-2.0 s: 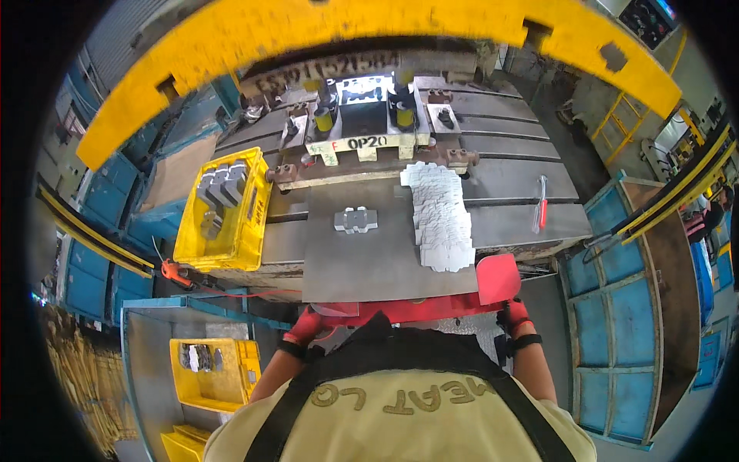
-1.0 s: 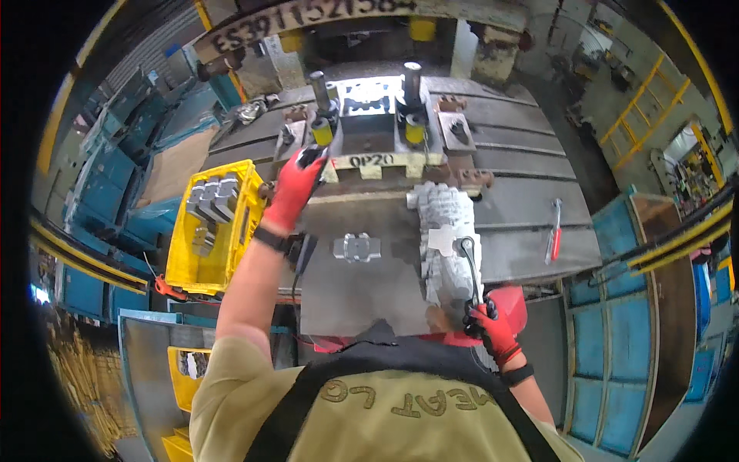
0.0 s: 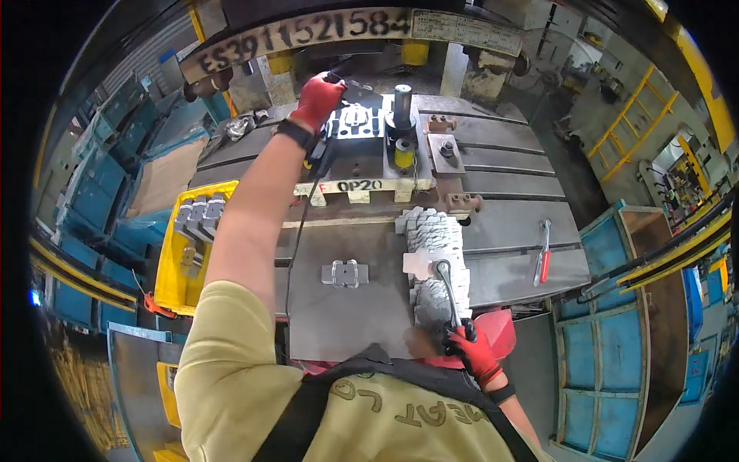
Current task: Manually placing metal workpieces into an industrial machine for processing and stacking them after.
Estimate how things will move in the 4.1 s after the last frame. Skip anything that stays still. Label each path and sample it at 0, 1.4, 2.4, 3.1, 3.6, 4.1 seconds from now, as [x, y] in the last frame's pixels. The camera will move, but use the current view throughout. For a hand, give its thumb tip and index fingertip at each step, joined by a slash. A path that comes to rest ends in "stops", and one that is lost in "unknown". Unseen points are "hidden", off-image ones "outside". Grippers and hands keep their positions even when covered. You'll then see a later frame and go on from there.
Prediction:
long metal pickup tool: [450, 299] [381, 133] [521, 211] hidden hidden [527, 324]
short black pickup tool: [337, 79] [282, 311] hidden hidden hidden [289, 350]
notched metal plate: [361, 96] [344, 274] stops
notched metal plate: [425, 264] [356, 118] [361, 114] stops
left hand: [350, 88]/[347, 87] [294, 300]/[300, 301] [317, 358]/[321, 352] [332, 354]/[331, 342] [324, 350]/[323, 333] [297, 344]/[299, 339]
right hand: [461, 337]/[467, 336] [403, 149]/[394, 154] [523, 251]/[523, 238] [505, 332]/[507, 327] [505, 324]/[502, 328] [515, 340]/[520, 343]

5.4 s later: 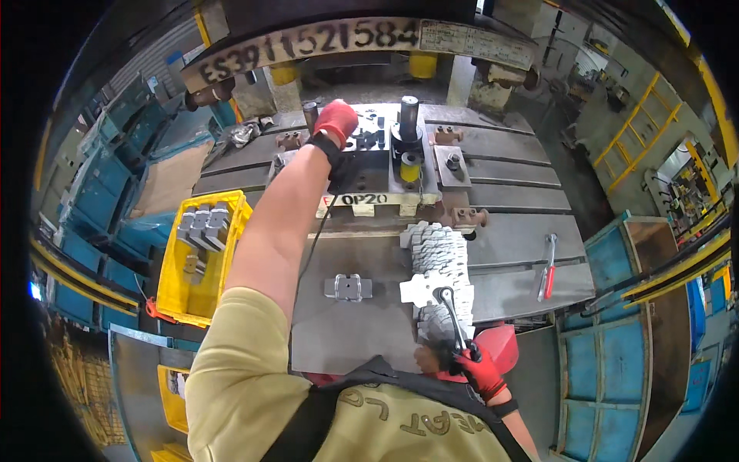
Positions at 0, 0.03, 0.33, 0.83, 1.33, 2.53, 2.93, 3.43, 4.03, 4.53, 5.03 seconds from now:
long metal pickup tool: [455, 322] [456, 323] [456, 322] [466, 318] [455, 280] [405, 142] [556, 319] hidden hidden [530, 332] [467, 349]
short black pickup tool: hidden hidden hidden [315, 250] [329, 271] [280, 322] hidden hidden hidden [296, 363] [295, 284]
notched metal plate: [366, 125] [366, 125] [358, 122] [346, 266] [351, 284] stops
notched metal plate: [424, 290] [426, 289] [422, 289] [437, 286] [410, 255] [361, 125] stops
left hand: [351, 122]/[345, 118] [354, 120]/[349, 118] [350, 108]/[345, 104] [332, 255]/[332, 247] [347, 277]/[336, 263] [285, 315]/[289, 316] [323, 376]/[325, 364] [337, 358]/[336, 344] [329, 352]/[327, 337] [306, 356]/[311, 352] [302, 280]/[311, 280]
right hand: [464, 360]/[474, 358] [465, 360]/[475, 358] [465, 358]/[474, 355] [475, 351]/[484, 354] [475, 314]/[477, 318] [430, 174]/[422, 174] [546, 330]/[543, 328] [509, 340]/[509, 339] [508, 335]/[503, 339] [520, 350]/[521, 349] [475, 379]/[478, 377]

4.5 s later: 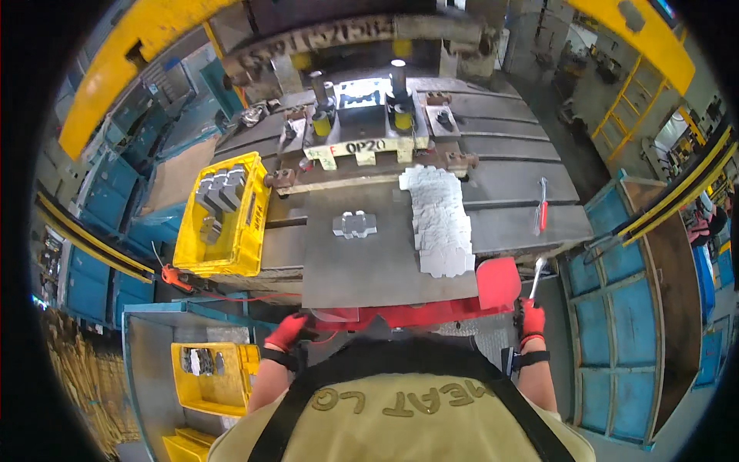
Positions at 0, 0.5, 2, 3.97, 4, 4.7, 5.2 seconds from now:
long metal pickup tool: [535, 283] [473, 296] [467, 263] [463, 144] [485, 152] hidden hidden
short black pickup tool: [308, 327] [307, 240] [331, 159] [293, 295] [289, 306] hidden hidden
notched metal plate: [361, 91] [361, 91] [358, 166] [354, 225] stops
notched metal plate: hidden [443, 266] [436, 226] [360, 95] stops
left hand: [318, 318]/[324, 316] [314, 235]/[322, 236] [345, 168]/[350, 163] [305, 287]/[311, 284] [303, 295]/[309, 293] [347, 329]/[343, 318] [343, 319]/[339, 304]
right hand: [526, 301]/[527, 302] [482, 325]/[486, 325] [478, 298]/[486, 300] [479, 169]/[476, 163] [497, 183]/[494, 176] [514, 299]/[517, 296] [513, 291]/[514, 291]

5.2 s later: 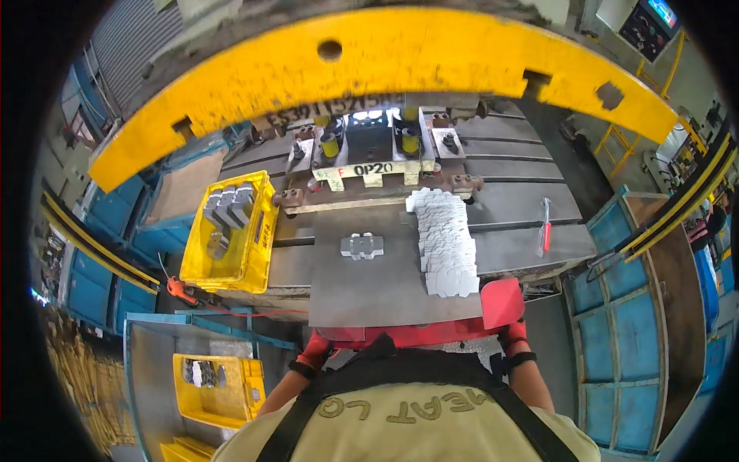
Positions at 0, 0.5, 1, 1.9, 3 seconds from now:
long metal pickup tool: hidden [530, 311] [482, 315] [463, 281] [434, 170]
short black pickup tool: hidden [324, 347] [306, 261] hidden [338, 255]
notched metal plate: [367, 118] [367, 118] [367, 118] [364, 110] [366, 253]
notched metal plate: hidden hidden [450, 288] [433, 254] [396, 146]
left hand: [347, 337]/[343, 322] [330, 334]/[332, 330] [310, 256]/[318, 255] [369, 99]/[362, 96] [352, 260]/[342, 247]
right hand: [517, 310]/[518, 309] [530, 318]/[531, 322] [491, 346]/[495, 345] [480, 316]/[483, 318] [457, 203]/[446, 205]

